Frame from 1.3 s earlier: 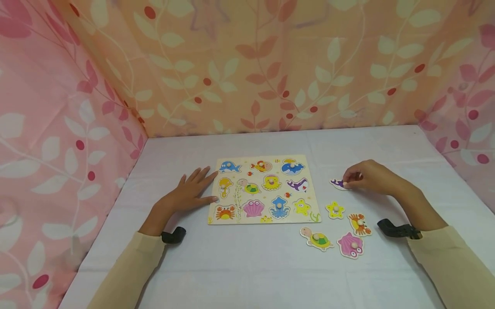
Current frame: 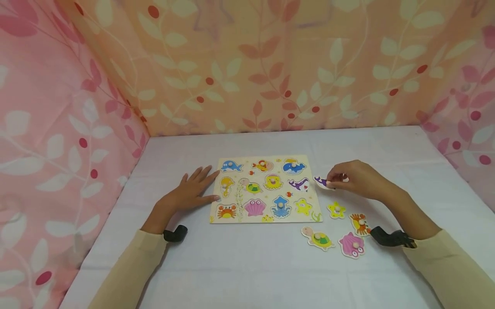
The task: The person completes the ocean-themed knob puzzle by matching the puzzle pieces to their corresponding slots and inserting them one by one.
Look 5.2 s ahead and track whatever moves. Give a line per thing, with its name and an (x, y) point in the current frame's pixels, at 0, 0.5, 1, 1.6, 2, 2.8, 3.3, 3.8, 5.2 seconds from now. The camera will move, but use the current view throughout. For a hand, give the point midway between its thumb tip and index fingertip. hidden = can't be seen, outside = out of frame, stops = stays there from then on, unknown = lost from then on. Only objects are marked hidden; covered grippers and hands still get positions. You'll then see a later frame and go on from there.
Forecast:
purple whale puzzle piece: (324, 183) (313, 189) (303, 187) (300, 186) stops
right hand: (327, 187) (316, 193) (306, 191) (301, 189) (300, 189) (300, 190) (300, 190) (311, 191) (335, 213)

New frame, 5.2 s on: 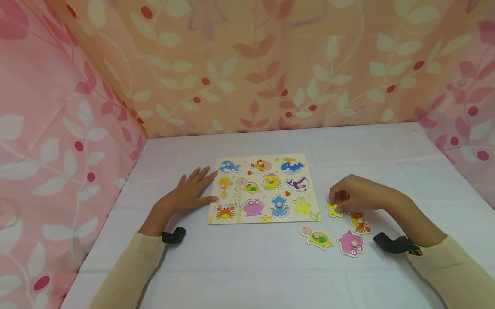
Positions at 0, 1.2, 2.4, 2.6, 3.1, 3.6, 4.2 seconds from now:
yellow starfish puzzle piece: (334, 209) (336, 194) (337, 192) (338, 193) (338, 193) (335, 193) (323, 197)
right hand: (333, 212) (337, 197) (339, 195) (340, 196) (338, 196) (336, 195) (322, 200)

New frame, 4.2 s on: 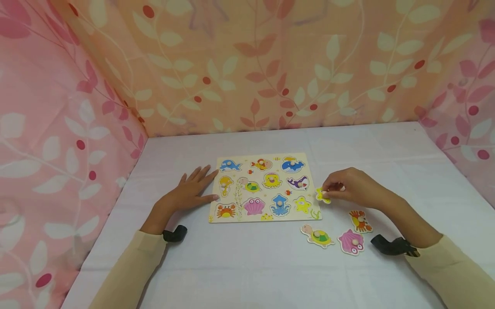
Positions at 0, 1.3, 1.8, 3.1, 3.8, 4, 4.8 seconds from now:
yellow starfish puzzle piece: (323, 196) (303, 205) stops
right hand: (323, 198) (301, 207) (301, 208) (312, 206) (311, 236) (311, 238) (314, 242)

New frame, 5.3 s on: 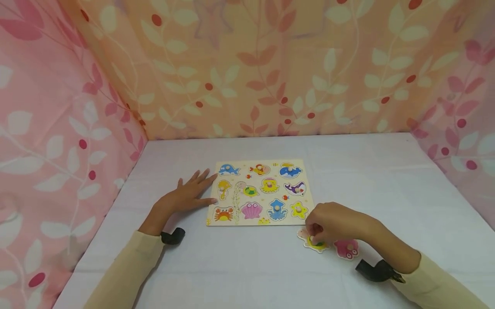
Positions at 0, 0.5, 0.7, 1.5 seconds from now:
green and yellow turtle puzzle piece: (314, 241) (314, 241) (310, 240) (302, 226)
right hand: (311, 245) (310, 245) (308, 243) (302, 228)

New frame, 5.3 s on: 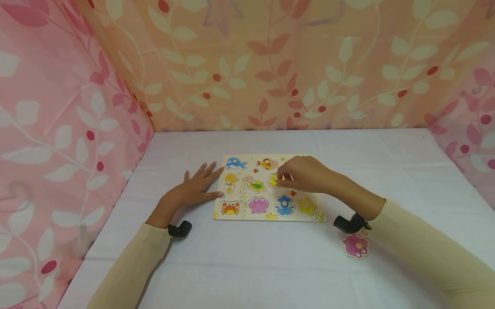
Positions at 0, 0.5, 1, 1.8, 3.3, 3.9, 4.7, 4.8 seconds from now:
orange crab puzzle piece: (365, 232) (365, 232) (365, 232) (366, 225) (363, 217) (352, 209) (296, 207) (290, 208)
right hand: (278, 187) (314, 196) (347, 215) (367, 229) (365, 220) (352, 212) (295, 213) (288, 213)

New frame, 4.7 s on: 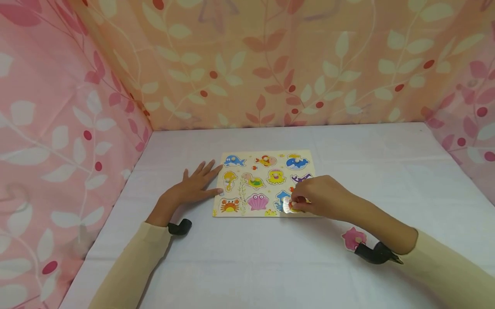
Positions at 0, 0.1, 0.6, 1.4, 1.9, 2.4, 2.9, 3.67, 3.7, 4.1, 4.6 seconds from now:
orange crab puzzle piece: (295, 203) (288, 204) (260, 203) (231, 204) stops
right hand: (293, 210) (287, 210) (258, 206) (233, 205) (227, 205) (226, 207) (225, 207) (223, 203) (223, 202) (239, 208) (276, 210)

